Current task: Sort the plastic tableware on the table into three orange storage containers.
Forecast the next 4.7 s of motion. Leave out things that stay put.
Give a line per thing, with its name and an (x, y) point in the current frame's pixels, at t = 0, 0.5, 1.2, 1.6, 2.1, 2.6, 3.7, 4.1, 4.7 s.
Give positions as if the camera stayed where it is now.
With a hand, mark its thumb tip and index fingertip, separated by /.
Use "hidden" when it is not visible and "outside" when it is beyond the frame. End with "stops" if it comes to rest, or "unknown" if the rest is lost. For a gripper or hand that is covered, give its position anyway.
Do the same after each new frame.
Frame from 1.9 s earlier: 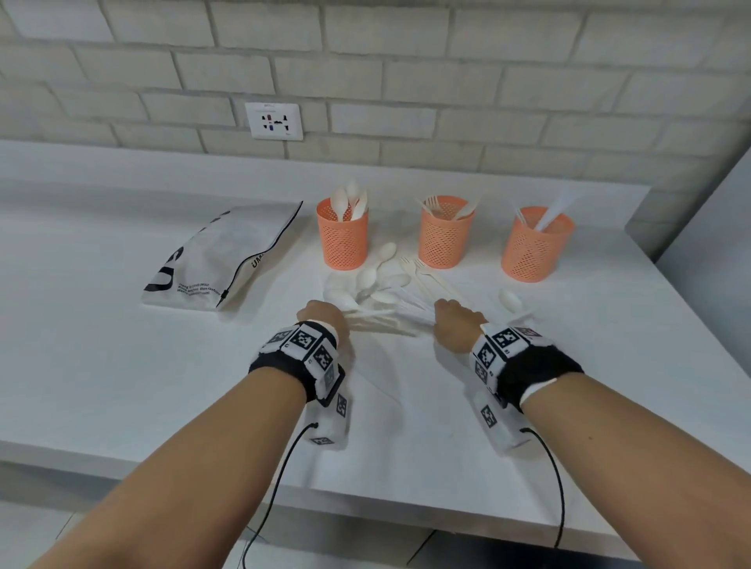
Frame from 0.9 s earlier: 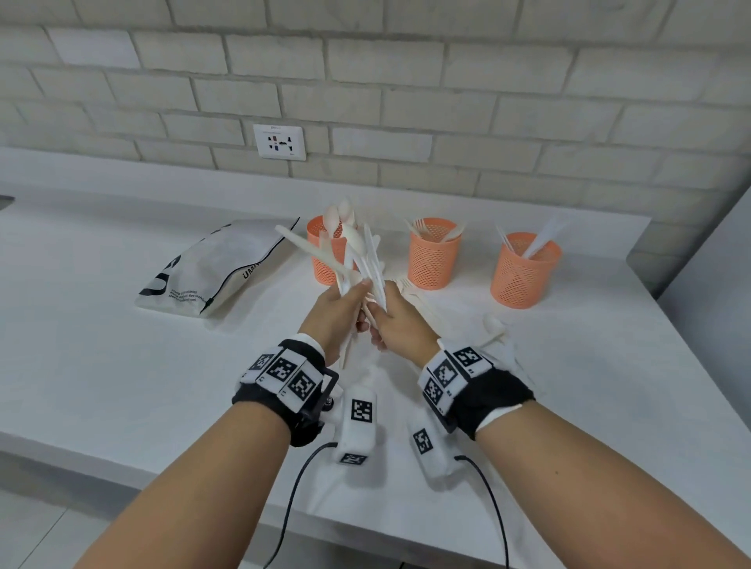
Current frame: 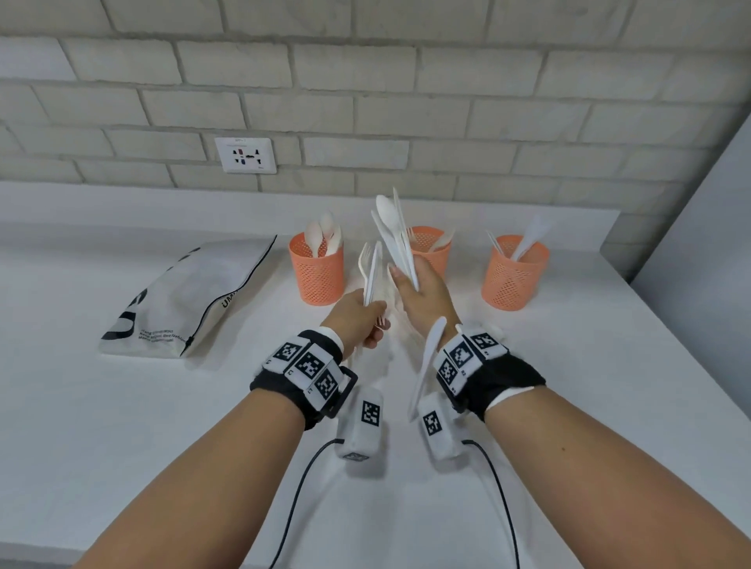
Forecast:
bunch of mixed white plastic cutlery: (371, 279) (367, 250) (329, 249) (282, 253) (258, 259) (262, 266) (335, 273) (374, 275) (400, 267)
handful of white plastic knives and spoons: (398, 241) (397, 223) hidden hidden hidden hidden hidden hidden hidden
handful of white plastic spoons and a knife: hidden hidden hidden (365, 311) (363, 314) (352, 325) (394, 265) (410, 276) (435, 253)
left hand: (382, 301)/(384, 306) (382, 240)/(379, 269) (359, 254)/(365, 260) (306, 253)/(304, 258) (292, 255)/(284, 262) (296, 265)/(287, 271) (368, 272)/(357, 287) (406, 272)/(403, 300) (418, 259)/(428, 266)
right hand: (393, 263)/(390, 255) (392, 245)/(401, 248) (360, 273)/(352, 271) (372, 369)/(387, 360) (373, 340)/(379, 337) (368, 351)/(364, 347) (392, 290)/(394, 292) (390, 295)/(398, 315) (419, 255)/(409, 304)

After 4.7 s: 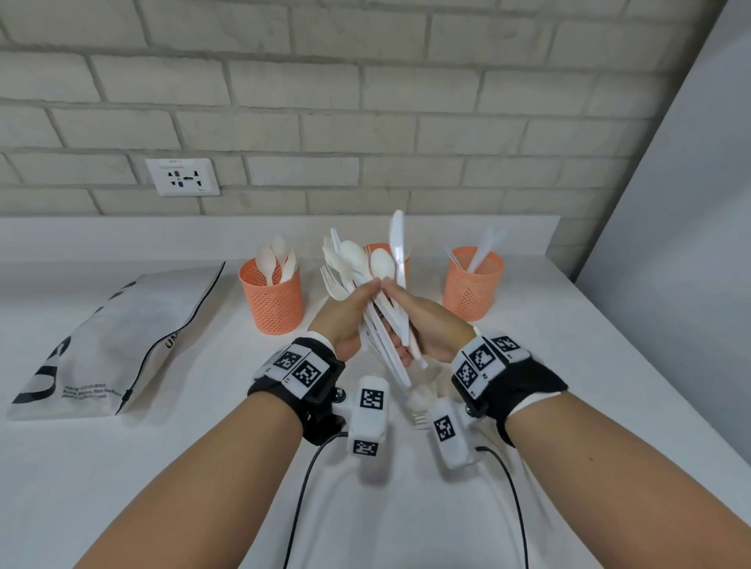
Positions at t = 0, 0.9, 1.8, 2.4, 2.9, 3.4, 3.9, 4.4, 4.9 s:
bunch of mixed white plastic cutlery: (361, 291) (333, 286) (317, 265) (379, 281) (397, 285) (402, 285) (387, 287) (396, 284) (381, 250)
small bunch of white plastic knives: hidden (393, 292) (394, 323) (462, 195) (471, 237) hidden hidden hidden (479, 248)
white plastic knife: hidden hidden hidden hidden hidden (411, 253) (423, 258) (486, 222) hidden
left hand: (380, 281)/(390, 287) (349, 271)/(349, 272) (349, 270)/(340, 264) (401, 287)/(407, 288) (418, 294)/(424, 294) (425, 296)/(426, 292) (406, 307)/(407, 305) (419, 296)/(420, 285) (388, 272)/(390, 258)
right hand: (380, 278)/(374, 329) (393, 333)/(390, 338) (391, 338)/(390, 345) (455, 213)/(448, 215) (459, 232)/(471, 225) (415, 243)/(404, 239) (435, 241)/(431, 246) (488, 241)/(484, 241) (364, 270)/(385, 266)

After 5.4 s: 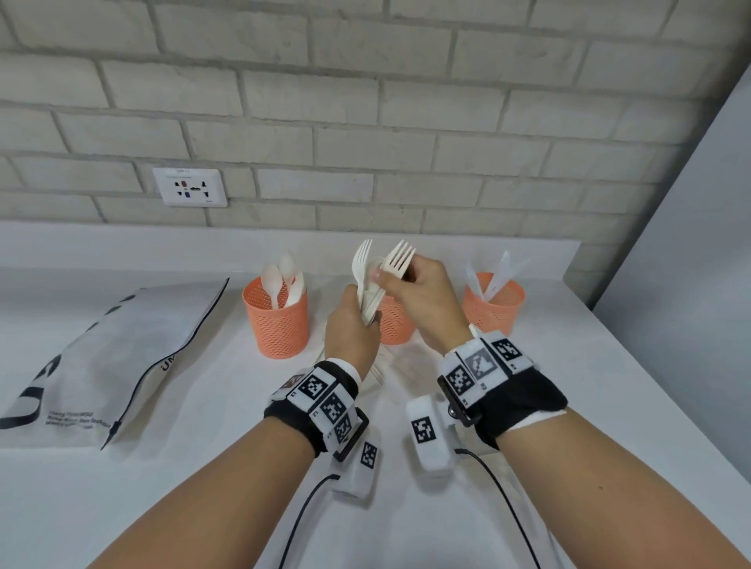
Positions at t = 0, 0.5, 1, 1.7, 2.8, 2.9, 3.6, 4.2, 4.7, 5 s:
bunch of mixed white plastic cutlery: (365, 287) (357, 307) (330, 298) (293, 268) (272, 279) (272, 280) (274, 287) stops
small bunch of white plastic forks: (393, 267) (370, 257) (417, 241) (383, 281) stops
bunch of white plastic spoons, forks and knives: hidden hidden hidden hidden (323, 362) (323, 362) (349, 366) (353, 358) (371, 375) (395, 375)
handful of white plastic spoons, fork and knife: (478, 428) (478, 428) (478, 428) (478, 428) (478, 428) (478, 428) (478, 428) (478, 428) (478, 428) (458, 445)
left hand: (374, 309)/(369, 296) (363, 308)/(356, 304) (343, 309)/(338, 316) (313, 251)/(308, 266) (286, 286)/(242, 245) (299, 287)/(294, 277) (332, 395)/(325, 379) (369, 339)/(365, 392) (385, 370)/(389, 375) (409, 373)/(413, 377)
right hand: (373, 269)/(374, 274) (350, 266)/(360, 282) (420, 213)/(417, 214) (291, 297)/(288, 276) (341, 294)/(342, 300) (363, 322)/(373, 330) (373, 397)/(369, 403) (365, 388)/(362, 411) (498, 385)/(480, 385) (462, 417)/(446, 412)

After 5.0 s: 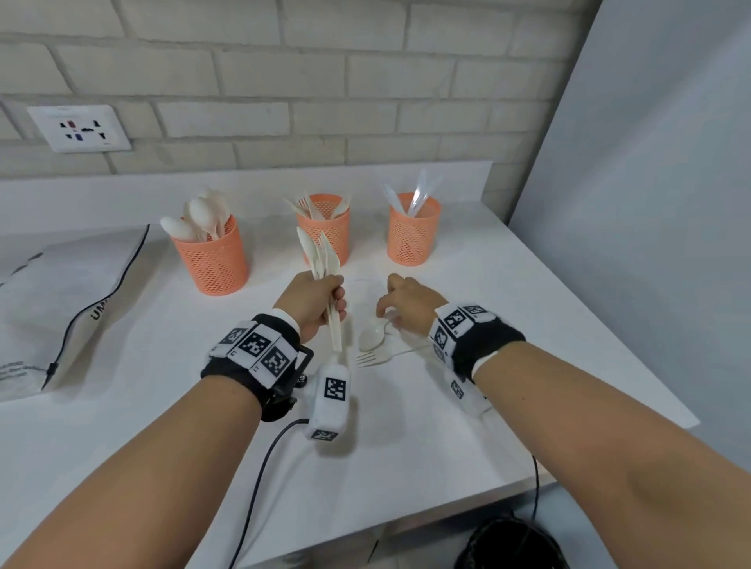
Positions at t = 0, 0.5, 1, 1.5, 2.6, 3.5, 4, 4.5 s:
bunch of white plastic spoons, forks and knives: (325, 279) (330, 281) (327, 285) (283, 274) (306, 262) (281, 261) (278, 255) (289, 256)
handful of white plastic spoons, fork and knife: (387, 331) (414, 313) (367, 316) (332, 253) hidden hidden hidden hidden
few white plastic knives: hidden hidden hidden hidden hidden (341, 294) (311, 244) (321, 214)
left hand: (339, 279)/(342, 281) (346, 282)/(345, 284) (342, 288)/(342, 292) (329, 264)/(311, 285) (331, 261)/(327, 265) (304, 253)/(304, 261) (306, 252)/(319, 250) (320, 263)/(321, 252)
right hand: (393, 315)/(380, 315) (424, 320)/(441, 310) (399, 340)/(399, 333) (358, 287)/(359, 286) (420, 378)/(428, 369) (359, 300)/(357, 303) (304, 285)/(311, 279) (305, 249)/(314, 251)

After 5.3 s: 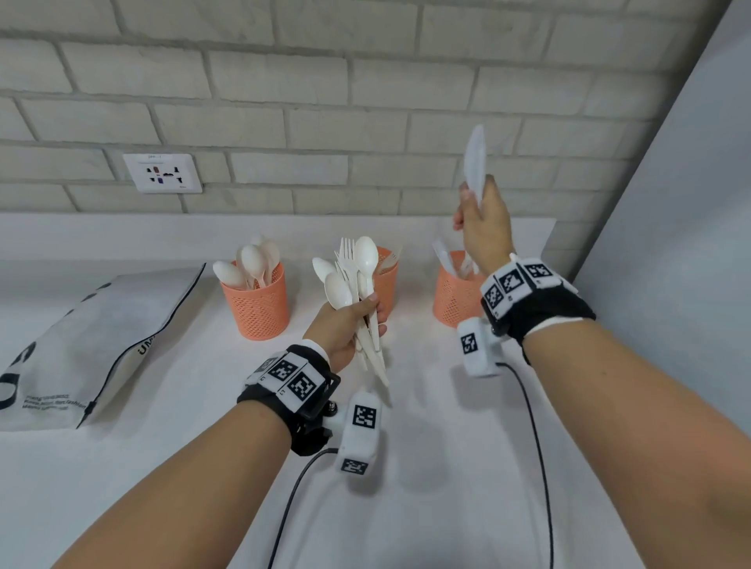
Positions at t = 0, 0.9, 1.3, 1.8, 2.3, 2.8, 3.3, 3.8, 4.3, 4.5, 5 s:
bunch of white plastic spoons, forks and knives: (356, 293) (361, 291) (345, 288) (321, 291) (315, 302) (307, 298) (289, 288) (289, 281) (277, 267) (272, 255) (316, 225)
few white plastic knives: (475, 182) (459, 239) (454, 259) stops
few white plastic forks: hidden hidden hidden (348, 270) (342, 284) (353, 262) (376, 202) (364, 225) (358, 249) (355, 259) (355, 259)
left hand: (379, 296)/(379, 301) (384, 303)/(382, 295) (366, 306)/(375, 292) (341, 298)/(350, 288) (333, 308)/(336, 301) (317, 309)/(315, 292) (296, 299)/(305, 296) (302, 288)/(305, 283) (293, 263)/(296, 278) (285, 256)/(303, 260) (250, 251)/(222, 230)
right hand: (467, 189)/(461, 189) (419, 220)/(418, 216) (342, 294)/(355, 296) (337, 280)/(329, 278) (329, 301)/(319, 309) (350, 261)/(345, 250) (370, 212)/(372, 196) (355, 226)/(363, 221) (306, 218)/(313, 208) (265, 320)/(271, 260) (298, 225)/(297, 230)

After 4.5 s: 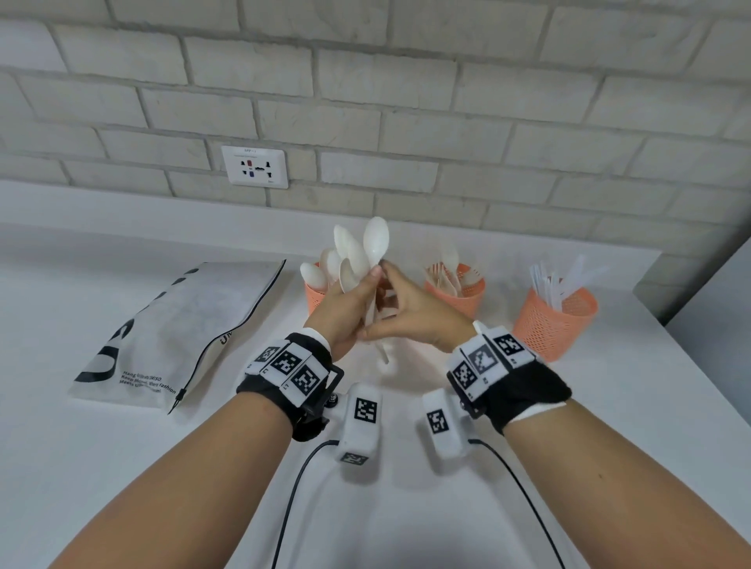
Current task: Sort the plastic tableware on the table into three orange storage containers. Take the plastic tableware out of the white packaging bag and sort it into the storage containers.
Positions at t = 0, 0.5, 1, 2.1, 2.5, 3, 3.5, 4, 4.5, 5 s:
white packaging bag with black zipper: (182, 333) (182, 333) (182, 333) (182, 333) (182, 333) (182, 333) (182, 333) (196, 336) (259, 414) (363, 433)
bunch of white plastic spoons, forks and knives: (364, 264) (410, 237) (375, 243) (341, 266) stops
left hand: (380, 267)/(394, 272) (344, 257)/(315, 232) (360, 301)/(314, 241) (365, 294)/(318, 232) (432, 290)/(417, 263) (436, 282)/(434, 264) (307, 268)/(310, 257) (157, 396)/(178, 409) (185, 468)/(148, 478) (315, 443)/(304, 415)
right hand: (356, 333)/(363, 269) (393, 235)/(391, 240) (344, 242)/(357, 243) (362, 251)/(350, 229) (443, 252)/(486, 230) (463, 240)/(457, 246) (379, 237)/(369, 237) (261, 373)/(225, 329) (313, 426)/(319, 432) (310, 423)/(317, 415)

